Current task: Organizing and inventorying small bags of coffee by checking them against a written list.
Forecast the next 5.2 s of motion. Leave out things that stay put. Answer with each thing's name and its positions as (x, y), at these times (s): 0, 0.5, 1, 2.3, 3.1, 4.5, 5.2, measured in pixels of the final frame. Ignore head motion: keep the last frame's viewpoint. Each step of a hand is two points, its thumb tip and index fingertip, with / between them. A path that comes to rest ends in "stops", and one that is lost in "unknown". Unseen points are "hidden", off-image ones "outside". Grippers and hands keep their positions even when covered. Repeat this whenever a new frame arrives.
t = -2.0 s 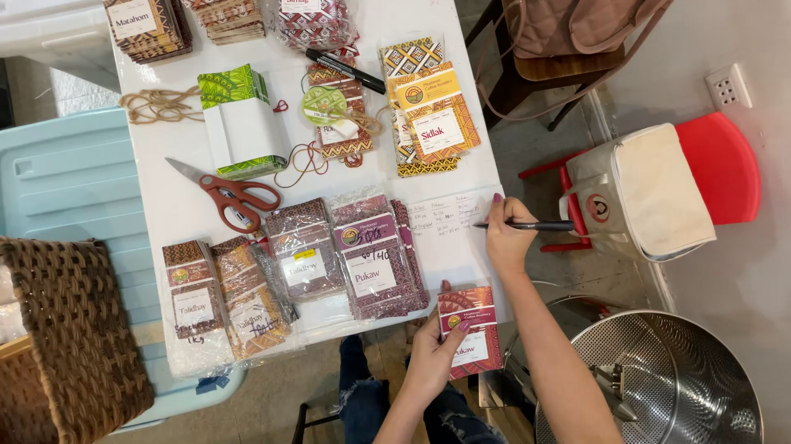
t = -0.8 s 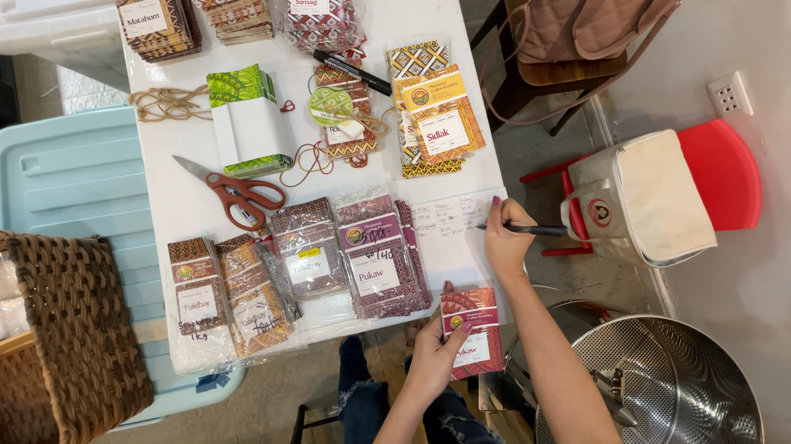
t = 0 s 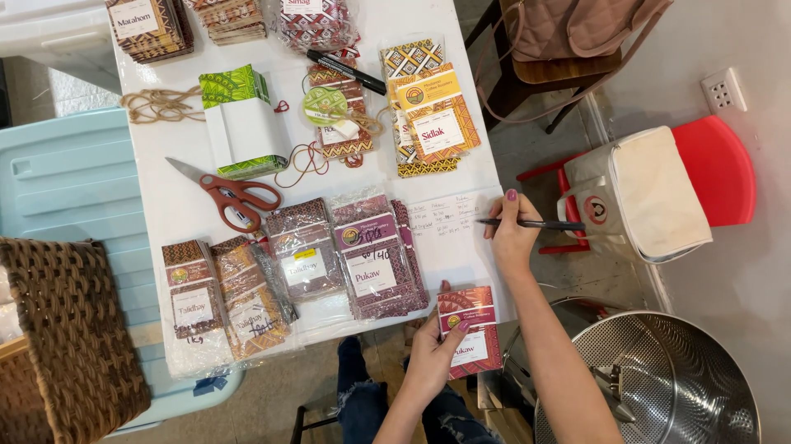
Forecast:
left hand: (467, 323)/(464, 296) (464, 325)/(469, 315) (466, 323)/(469, 303) (466, 323)/(460, 295) (464, 323)/(468, 306) (465, 325)/(468, 316) (463, 325)/(466, 318)
right hand: (511, 192)/(496, 216) (494, 196)/(507, 228) (499, 196)/(506, 229) (501, 195)/(508, 230) (512, 198)/(517, 229) (513, 197)/(515, 226) (512, 196)/(513, 224)

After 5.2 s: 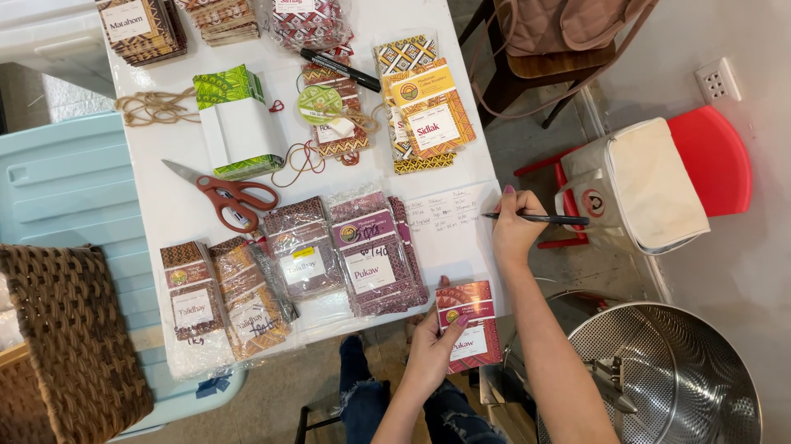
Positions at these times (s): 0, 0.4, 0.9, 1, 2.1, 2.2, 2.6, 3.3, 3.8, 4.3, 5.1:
black pen: (536, 218) (550, 210) (500, 254) (500, 254) (526, 313) (530, 311) (533, 312) (526, 312) (525, 311) (513, 323) (501, 341)
stack of red Pukaw coffee packets: (468, 326) (468, 326) (465, 330) (464, 331) (463, 314) (468, 306) (468, 295) (465, 295) (465, 303) (471, 304) (471, 310)
left hand: (464, 319)/(467, 311) (464, 320)/(467, 309) (463, 324)/(465, 315) (461, 323)/(463, 311) (448, 314)/(453, 305) (438, 313)/(448, 296) (438, 310)/(447, 288) (436, 310)/(444, 289) (459, 318)/(449, 292) (476, 316)/(459, 290) (476, 322)/(466, 299)
right hand: (509, 188)/(511, 217) (543, 187)/(523, 200) (491, 241)/(489, 228) (489, 242)/(488, 228) (488, 300)/(511, 304) (495, 296)/(518, 301) (498, 290)/(524, 301) (491, 290)/(517, 304) (492, 293)/(515, 304) (492, 308)/(510, 317) (481, 323)/(496, 332)

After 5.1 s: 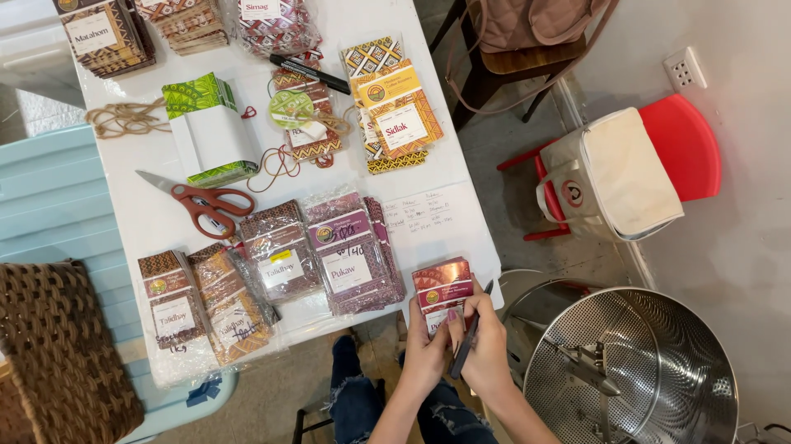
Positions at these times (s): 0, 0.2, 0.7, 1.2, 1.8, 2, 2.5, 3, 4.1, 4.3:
black pen: (473, 329) (468, 328) (464, 328) (461, 325) (510, 197) (499, 178) stops
right hand: (454, 314)/(468, 321) (451, 314)/(464, 321) (444, 313)/(459, 322) (442, 313)/(457, 318) (512, 169)/(482, 185) (474, 151)/(465, 176) (459, 153)/(478, 181) (464, 154)/(480, 182) (475, 154)/(485, 183) (477, 154)/(486, 183)

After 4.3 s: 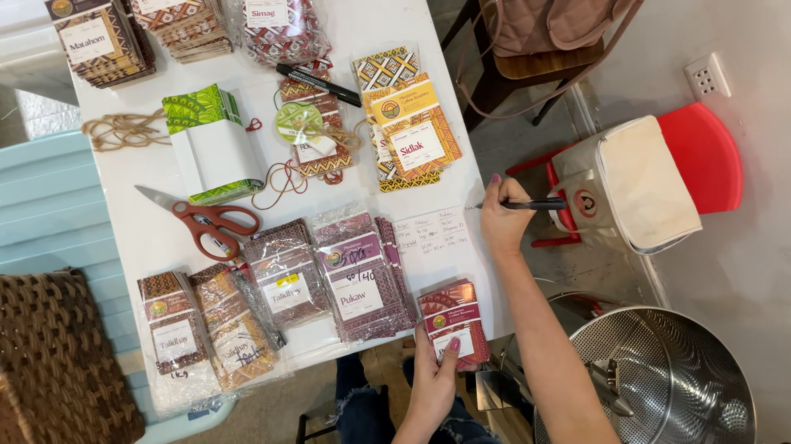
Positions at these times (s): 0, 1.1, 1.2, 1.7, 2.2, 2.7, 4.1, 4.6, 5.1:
black pen: (519, 205) (566, 222) (550, 229) (525, 236) (531, 236) (530, 237) (525, 224) stops
left hand: (454, 338)/(444, 316) (455, 338)/(445, 317) (455, 337)/(445, 315) (459, 355)/(443, 320) (459, 362)/(440, 317) (452, 359)/(443, 321) (449, 355)/(441, 320) stops
right hand: (497, 177)/(506, 209) (535, 184)/(538, 212) (512, 195)/(521, 222) (511, 205)/(490, 230) (516, 206)/(501, 235) (516, 207)/(501, 236) (493, 190)/(505, 224) (494, 192)/(506, 225) (502, 192)/(506, 224)

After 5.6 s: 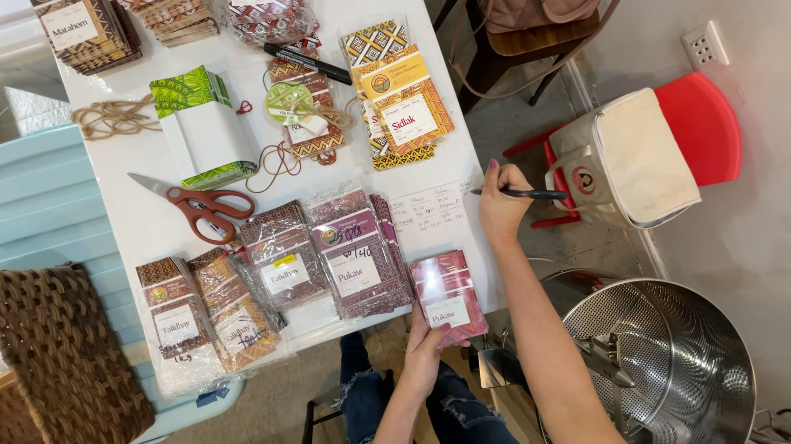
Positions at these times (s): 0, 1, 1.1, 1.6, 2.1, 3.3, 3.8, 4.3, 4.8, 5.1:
black pen: (519, 194) (544, 210) (557, 238) (540, 264) (550, 238) (519, 201) stops
right hand: (495, 162)/(504, 195) (524, 172)/(519, 204) (533, 199)/(524, 226) (533, 235)/(510, 260) (527, 201)/(509, 224) (491, 171)/(504, 203) (497, 171)/(504, 203) stops

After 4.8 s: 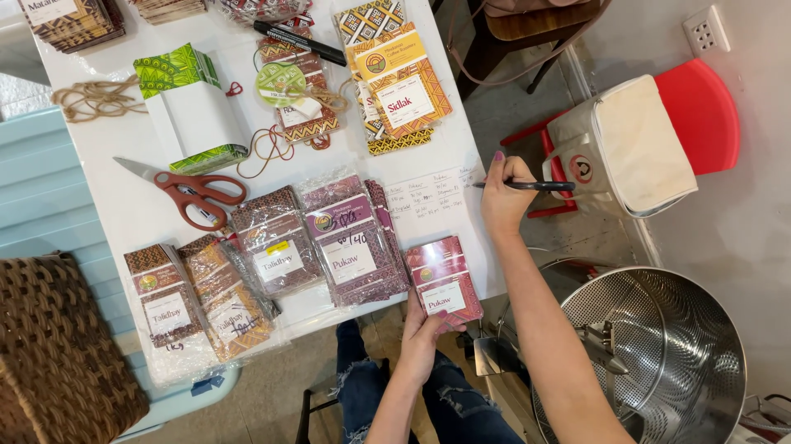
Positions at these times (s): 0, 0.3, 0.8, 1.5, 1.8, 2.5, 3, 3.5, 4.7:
black pen: (524, 185) (521, 185) (523, 185) (530, 189) (536, 189) (526, 198) (527, 194) hidden (416, 264)
stack of red Pukaw coffee packets: (444, 282) (443, 282) (443, 283) (443, 283) (443, 283) (445, 282) (444, 283) (447, 290) (356, 354)
left hand: (444, 311)/(433, 278) (444, 311)/(433, 280) (443, 311)/(431, 278) (444, 312)/(435, 280) (443, 311)/(432, 279) (445, 311)/(436, 281) (444, 310)/(435, 281) (445, 317)/(432, 277) (316, 353)/(363, 323)
right hand: (502, 154)/(507, 188) (497, 155)/(504, 188) (500, 154)/(505, 188) (510, 156)/(513, 189) (519, 155)/(516, 188) (497, 162)/(494, 192) (503, 162)/(493, 188) (496, 184)/(492, 185) (364, 344)/(357, 308)

